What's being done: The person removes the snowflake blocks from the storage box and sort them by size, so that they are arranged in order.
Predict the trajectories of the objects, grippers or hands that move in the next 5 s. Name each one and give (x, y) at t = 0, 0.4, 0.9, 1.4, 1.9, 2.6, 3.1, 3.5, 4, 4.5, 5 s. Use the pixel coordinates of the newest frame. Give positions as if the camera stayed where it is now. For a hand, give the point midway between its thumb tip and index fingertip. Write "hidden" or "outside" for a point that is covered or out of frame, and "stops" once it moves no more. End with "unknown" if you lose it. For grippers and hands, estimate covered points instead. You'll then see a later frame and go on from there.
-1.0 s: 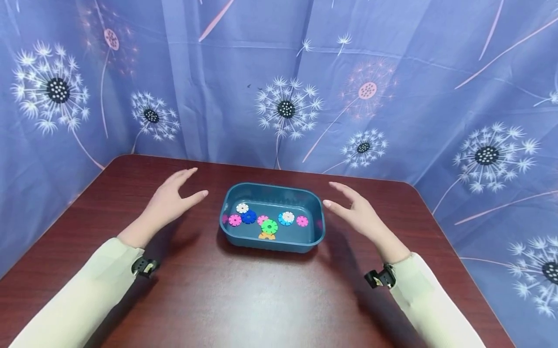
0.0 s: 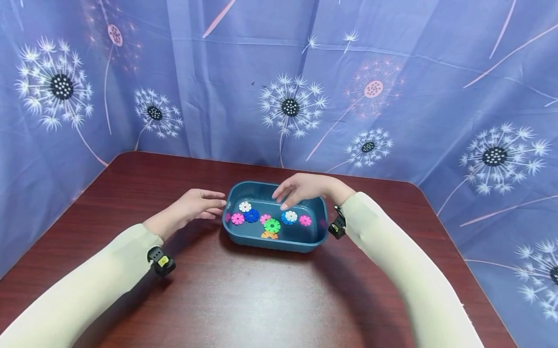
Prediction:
green snowflake block: (272, 226) (272, 226) (272, 226) (271, 226) (271, 231) (255, 216) (255, 207) (260, 200) (261, 217) (247, 250) (238, 269)
right hand: (281, 203) (277, 208) (282, 219) (279, 222) (274, 225) (261, 213) (261, 203) (267, 195) (270, 213) (258, 248) (248, 268)

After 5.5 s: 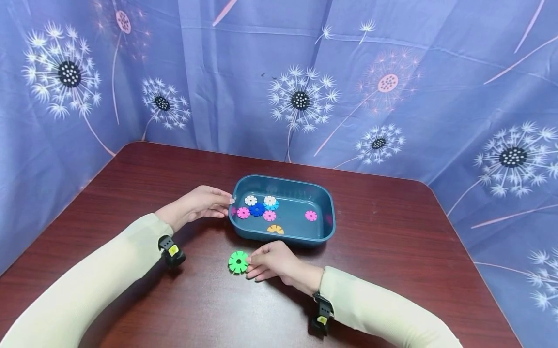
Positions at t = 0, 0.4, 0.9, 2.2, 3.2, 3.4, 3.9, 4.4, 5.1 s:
right hand: (248, 263) (247, 263) (251, 269) (279, 218) (275, 230) (274, 232) (273, 232) (271, 233) (260, 230)

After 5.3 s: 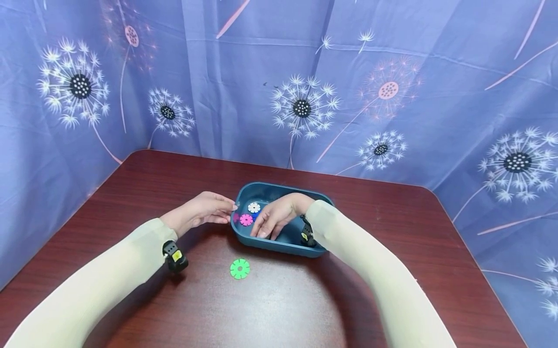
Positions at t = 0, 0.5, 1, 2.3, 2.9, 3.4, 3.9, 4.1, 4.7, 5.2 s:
yellow snowflake block: hidden hidden (259, 234) (297, 220) (288, 249) (270, 273) (264, 271) stops
right hand: (259, 236) (256, 235) (258, 233) (298, 212) (293, 244) (278, 272) (273, 273) (274, 273) (274, 275) (272, 259)

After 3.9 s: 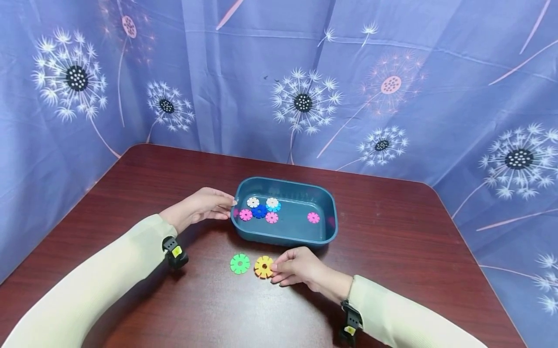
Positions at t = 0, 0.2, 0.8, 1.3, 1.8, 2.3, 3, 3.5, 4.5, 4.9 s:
dark blue snowflake block: (260, 212) (260, 212) (260, 212) (260, 212) (260, 212) (260, 212) (259, 211) (259, 212) (282, 201) (295, 224)
right hand: (273, 269) (274, 269) (275, 270) (272, 255) (277, 204) (270, 201) (262, 208) (262, 209) (291, 196) (302, 220)

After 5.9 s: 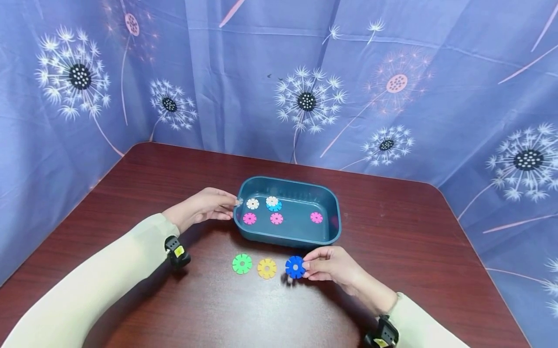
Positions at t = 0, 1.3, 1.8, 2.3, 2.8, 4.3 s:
right hand: (304, 265) (299, 272) (302, 224) (290, 190) (284, 201) (274, 207)

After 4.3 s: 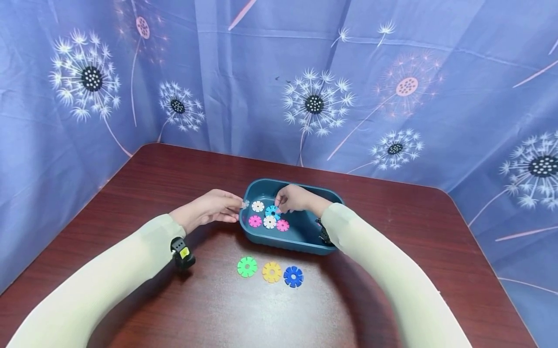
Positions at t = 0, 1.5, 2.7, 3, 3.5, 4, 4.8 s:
light blue snowflake block: (273, 213) (301, 216) (321, 278) (321, 278) (321, 281) stops
right hand: (280, 210) (312, 212) (330, 277) (331, 278) (330, 280) (340, 227) (302, 209)

